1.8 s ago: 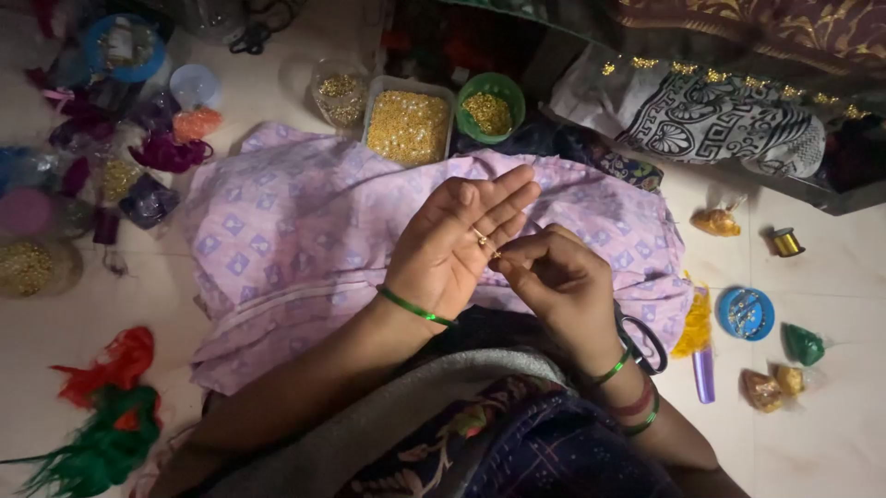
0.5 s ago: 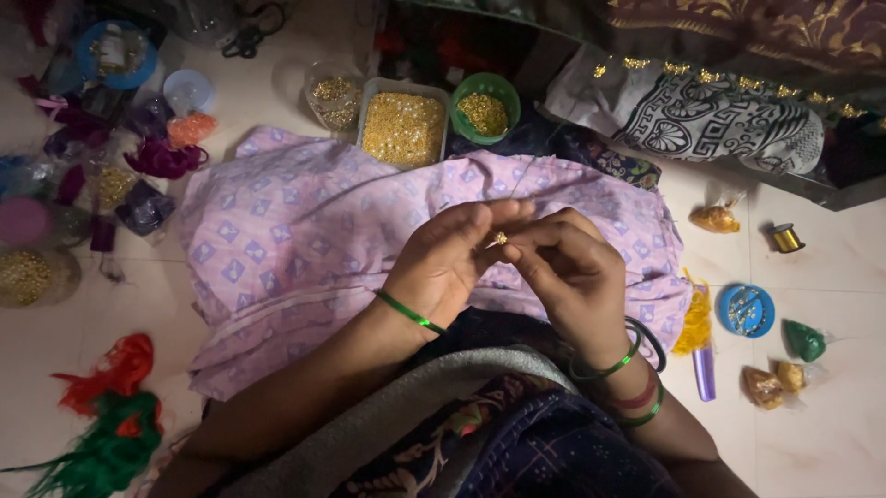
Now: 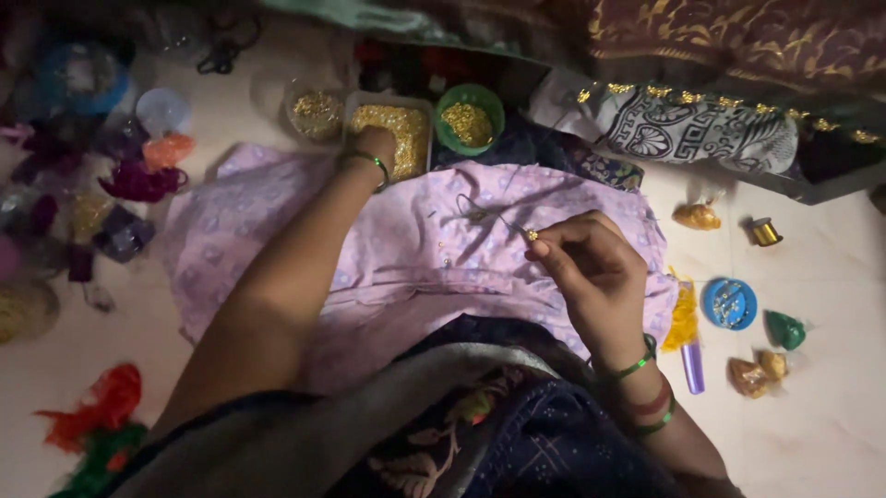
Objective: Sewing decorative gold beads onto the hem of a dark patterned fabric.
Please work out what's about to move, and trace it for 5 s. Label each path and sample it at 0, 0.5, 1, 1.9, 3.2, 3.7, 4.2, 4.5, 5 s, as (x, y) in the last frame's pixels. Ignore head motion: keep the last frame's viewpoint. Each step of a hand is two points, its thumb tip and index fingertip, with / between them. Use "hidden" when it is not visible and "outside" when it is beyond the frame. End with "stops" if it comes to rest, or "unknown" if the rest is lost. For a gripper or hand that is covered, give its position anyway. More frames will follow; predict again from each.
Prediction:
needle with dark thread: (519, 228) (528, 222) (527, 225) (518, 231) (540, 220) (626, 188) (608, 184) (664, 197) (619, 137)
small gold bead cluster: (530, 235) (538, 231) (534, 230) (522, 237) hidden (635, 201) (618, 193) (679, 203) (628, 142)
left hand: (384, 149)/(385, 148) (403, 145)/(392, 137) (469, 162)/(466, 158) (498, 225)/(510, 217) (527, 239)/(542, 228) (583, 125)/(580, 112) (569, 145)/(572, 146) (567, 161)/(566, 165) (563, 98)/(559, 98)
right hand: (536, 249)/(539, 246) (543, 243)/(548, 238) (540, 244)/(541, 237) (537, 256)/(537, 246) (546, 233)/(555, 211) (641, 200)/(642, 188) (617, 200)/(613, 187) (677, 208)/(676, 199) (631, 151)/(629, 138)

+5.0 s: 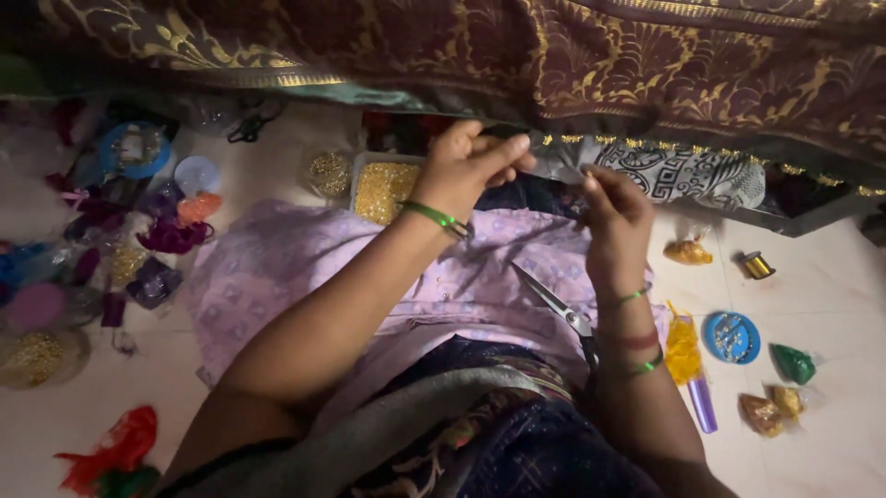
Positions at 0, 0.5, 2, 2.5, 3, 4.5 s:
maroon and gold patterned fabric: (554, 61) (555, 81) (547, 60) (530, 68) (508, 74) (567, 5)
needle with dark thread: (577, 170) (550, 183) (542, 170) (696, 298) (523, 160) (605, 261)
small gold bead cluster: (588, 174) (556, 186) hidden hidden hidden (451, 226)
left hand: (520, 141)/(519, 141) (530, 175)/(532, 180) (527, 172)/(528, 183) (512, 145)/(504, 163) (487, 112)/(480, 125) (493, 112)/(486, 90)
right hand: (592, 181)/(589, 170) (542, 188)/(534, 185) (572, 172)/(572, 166) (787, 343)/(774, 339) (575, 150)/(560, 131) (626, 243)/(616, 245)

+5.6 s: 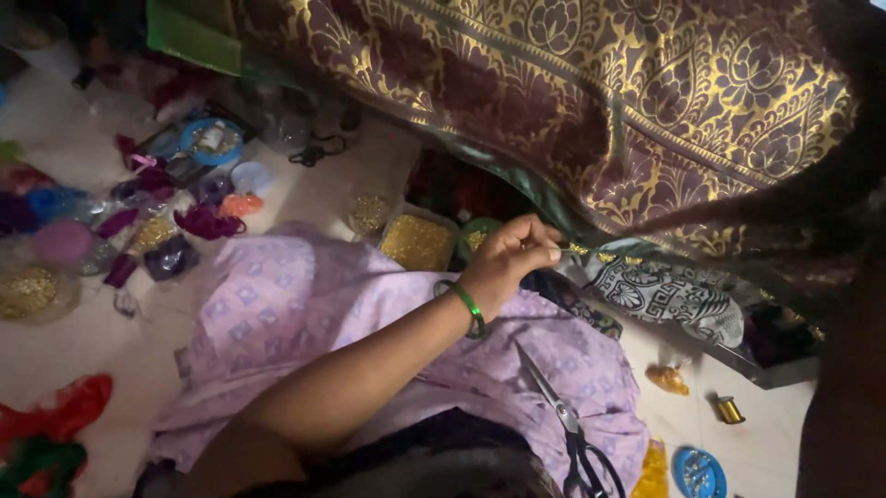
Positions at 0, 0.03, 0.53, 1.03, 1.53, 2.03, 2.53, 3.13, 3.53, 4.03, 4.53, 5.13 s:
maroon and gold patterned fabric: (609, 111) (610, 112) (607, 112) (610, 116) (617, 122) (640, 138) (629, 136) stops
needle with dark thread: hidden hidden hidden hidden hidden (598, 245) (591, 247) (592, 247) (593, 247) (587, 287) stops
small gold bead cluster: (573, 249) (573, 250) (575, 248) (582, 242) (574, 246) (584, 259) (581, 260) (583, 261) (585, 260) stops
left hand: (555, 254)/(546, 253) (554, 253)/(547, 252) (554, 254)/(546, 253) (560, 246)/(550, 249) (550, 253)/(539, 253) (556, 272)/(549, 271) (551, 268)/(549, 269) (553, 268)/(550, 269) (553, 270)/(570, 257) (554, 269)/(573, 252) stops

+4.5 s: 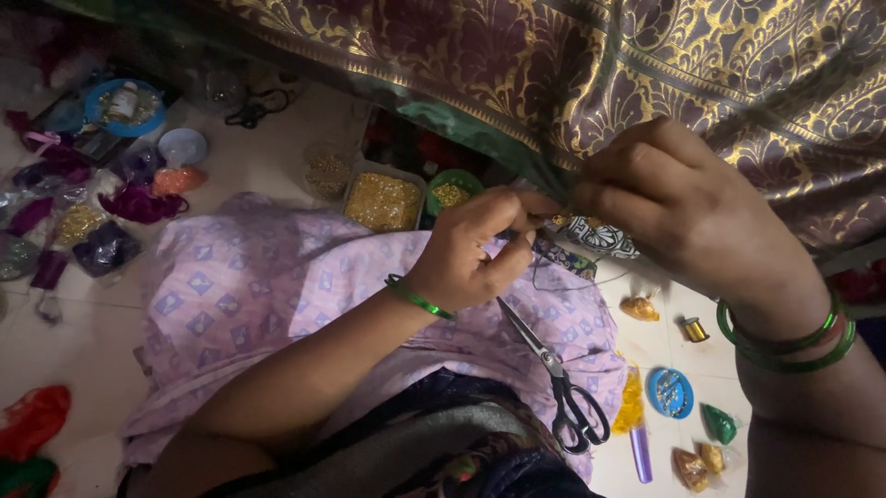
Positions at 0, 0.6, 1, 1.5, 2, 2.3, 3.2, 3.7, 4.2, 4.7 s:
needle with dark thread: (556, 263) (557, 261) (557, 261) (566, 265) (569, 266) (560, 261) (563, 216) (565, 217) (567, 217) (547, 219)
left hand: (524, 237)/(540, 218) (524, 235)/(544, 214) (525, 234)/(547, 212) (535, 225)/(545, 215) (542, 225)/(553, 212) (540, 224)/(546, 214) (543, 224)/(554, 212) (545, 220)/(554, 212) (544, 203)/(538, 203) (534, 197)/(529, 203)
right hand: (608, 227)/(581, 195) (604, 225)/(578, 197) (604, 227)/(576, 198) (595, 227)/(554, 196) (612, 227)/(562, 201) (608, 226)/(566, 201) (613, 224)/(569, 196) (621, 231)/(570, 201) (622, 231)/(574, 204) (595, 243)/(563, 219)

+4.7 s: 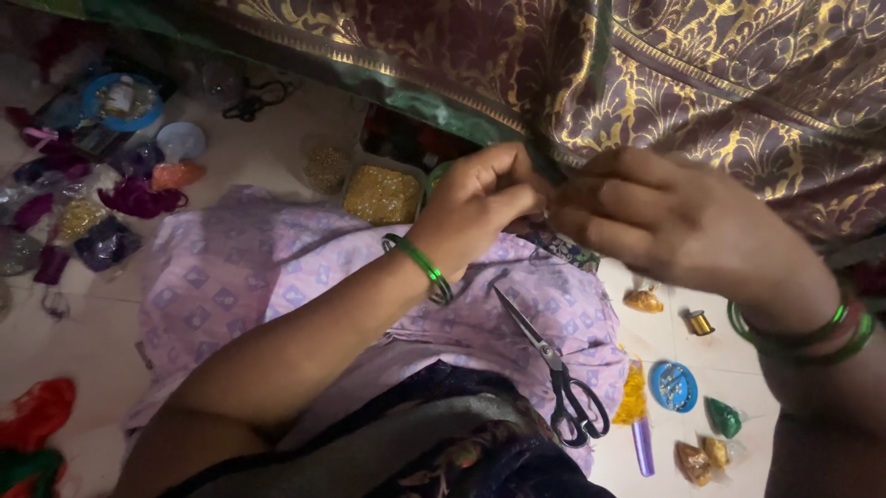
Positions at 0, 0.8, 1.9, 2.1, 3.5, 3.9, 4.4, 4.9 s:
maroon and gold patterned fabric: (595, 76) (601, 100) (601, 100) (601, 100) (601, 100) (635, 155) (673, 151) (617, 139)
needle with dark thread: (547, 214) (563, 290) (539, 239) (528, 262) (554, 218) (544, 204) (556, 183) (566, 224)
left hand: (534, 193)/(528, 199) (533, 218)/(526, 222) (535, 229)/(528, 225) (546, 229)/(537, 225) (533, 231)/(549, 209) (532, 214)/(534, 205) (546, 208)/(539, 195) (554, 239)/(552, 228)
right hand: (595, 238)/(562, 214) (572, 375)/(568, 361) (539, 262)/(544, 233) (516, 311)/(513, 300) (571, 227)/(562, 222) (570, 199)/(557, 194) (583, 170)/(574, 166) (578, 231)/(586, 223)

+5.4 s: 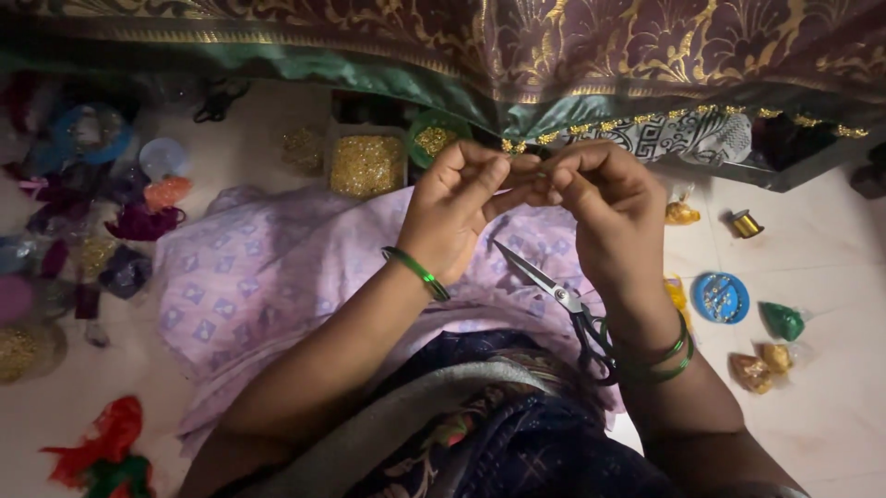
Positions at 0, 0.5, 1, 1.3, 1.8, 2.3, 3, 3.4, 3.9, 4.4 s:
maroon and gold patterned fabric: (547, 58) (547, 58) (547, 58) (529, 51) (539, 51) (556, 38) stops
large black-handled scissors: (568, 299) (568, 299) (568, 299) (568, 299) (568, 299) (568, 299) (568, 299) (572, 303) (589, 311) (562, 226)
needle with dark thread: (529, 173) (513, 214) (511, 187) (494, 169) (503, 168) (522, 185) (513, 214) (496, 147) (493, 145) (482, 140)
left hand: (495, 162)/(499, 161) (491, 192)/(491, 190) (497, 202)/(499, 189) (492, 181)/(485, 177) (502, 188)/(495, 174) (508, 199)/(506, 192) (485, 172)/(476, 173) (507, 131)/(499, 124) (507, 132)/(502, 139) (479, 151)/(478, 144)
right hand: (561, 174)/(560, 170) (532, 218)/(539, 213) (523, 184)/(527, 172) (513, 173)/(506, 153) (529, 179)/(514, 158) (537, 194)/(536, 189) (571, 184)/(561, 184) (596, 347)/(600, 322) (613, 369)/(611, 340) (565, 299)/(590, 273)

